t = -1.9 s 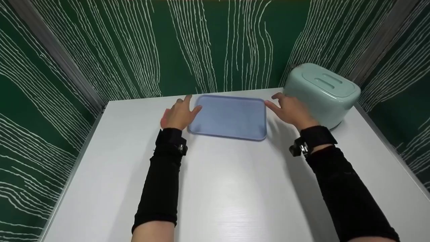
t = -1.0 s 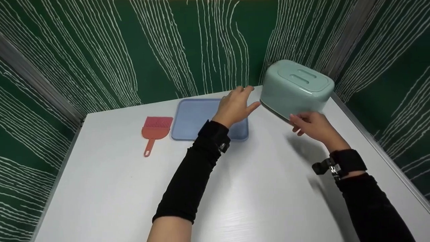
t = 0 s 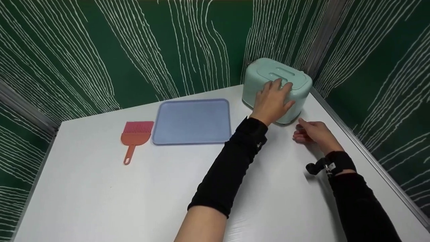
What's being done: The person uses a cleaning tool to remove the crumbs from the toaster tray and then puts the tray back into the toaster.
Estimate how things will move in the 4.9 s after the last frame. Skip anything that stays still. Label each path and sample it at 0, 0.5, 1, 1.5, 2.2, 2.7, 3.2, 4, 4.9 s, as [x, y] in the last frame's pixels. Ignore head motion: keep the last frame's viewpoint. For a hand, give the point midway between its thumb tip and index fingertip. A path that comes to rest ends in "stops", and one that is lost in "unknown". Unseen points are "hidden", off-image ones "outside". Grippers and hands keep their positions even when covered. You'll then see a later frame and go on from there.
right hand: [306, 122] [304, 116] [304, 112] [303, 114] stops

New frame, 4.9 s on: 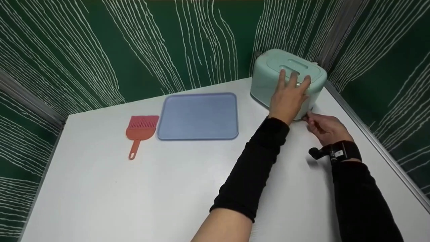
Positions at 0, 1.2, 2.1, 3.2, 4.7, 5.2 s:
right hand: [314, 113] [313, 114] [315, 115] [315, 115] [319, 118] [321, 120]

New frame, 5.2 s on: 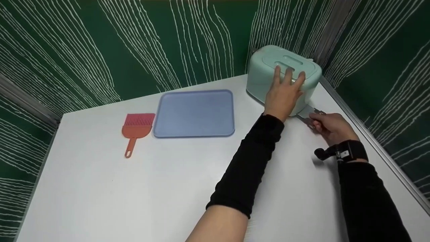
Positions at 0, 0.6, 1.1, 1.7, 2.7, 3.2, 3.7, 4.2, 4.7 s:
metal toaster crumb tray: [306, 114] [309, 114] [313, 116] [317, 118] [322, 122] [325, 123] [329, 126] stops
right hand: [317, 115] [323, 119] [329, 121] [336, 125] [345, 132] [349, 134] [354, 137] [358, 139] [357, 140]

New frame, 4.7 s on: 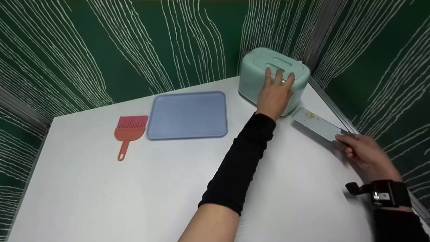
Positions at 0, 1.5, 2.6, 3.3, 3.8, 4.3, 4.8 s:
metal toaster crumb tray: [320, 126] [293, 121] [251, 116] [236, 114] [230, 114] [223, 115] [221, 116]
left hand: [301, 82] [269, 92] [219, 104] [185, 113] [166, 120] [150, 131] [138, 137]
right hand: [345, 138] [318, 130] [274, 124] [258, 122] [252, 121] [245, 122] [244, 123]

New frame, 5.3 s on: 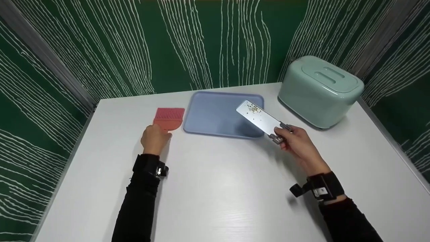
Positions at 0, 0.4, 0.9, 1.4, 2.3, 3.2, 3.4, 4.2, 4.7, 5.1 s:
small orange brush with pink bristles: [167, 122] [167, 123] [166, 121] [161, 115] [191, 106] [236, 103] [240, 105] [238, 106] [229, 105] [224, 104]
left hand: [174, 134] [171, 132] [170, 130] [165, 125] [192, 117] [233, 113] [237, 113] [237, 113] [229, 111] [225, 110]
right hand: [284, 129] [285, 129] [285, 128] [286, 128] [289, 123] [281, 116] stops

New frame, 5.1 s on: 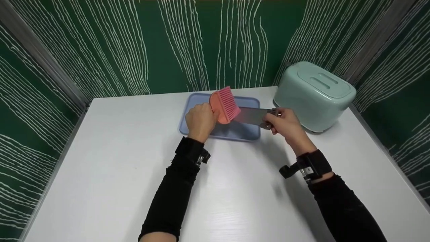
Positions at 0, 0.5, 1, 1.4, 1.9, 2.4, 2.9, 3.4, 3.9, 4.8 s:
small orange brush with pink bristles: [222, 106] [219, 107] [214, 106] [214, 99] [217, 97] [216, 100] [216, 102] [215, 105] [221, 104] [220, 106]

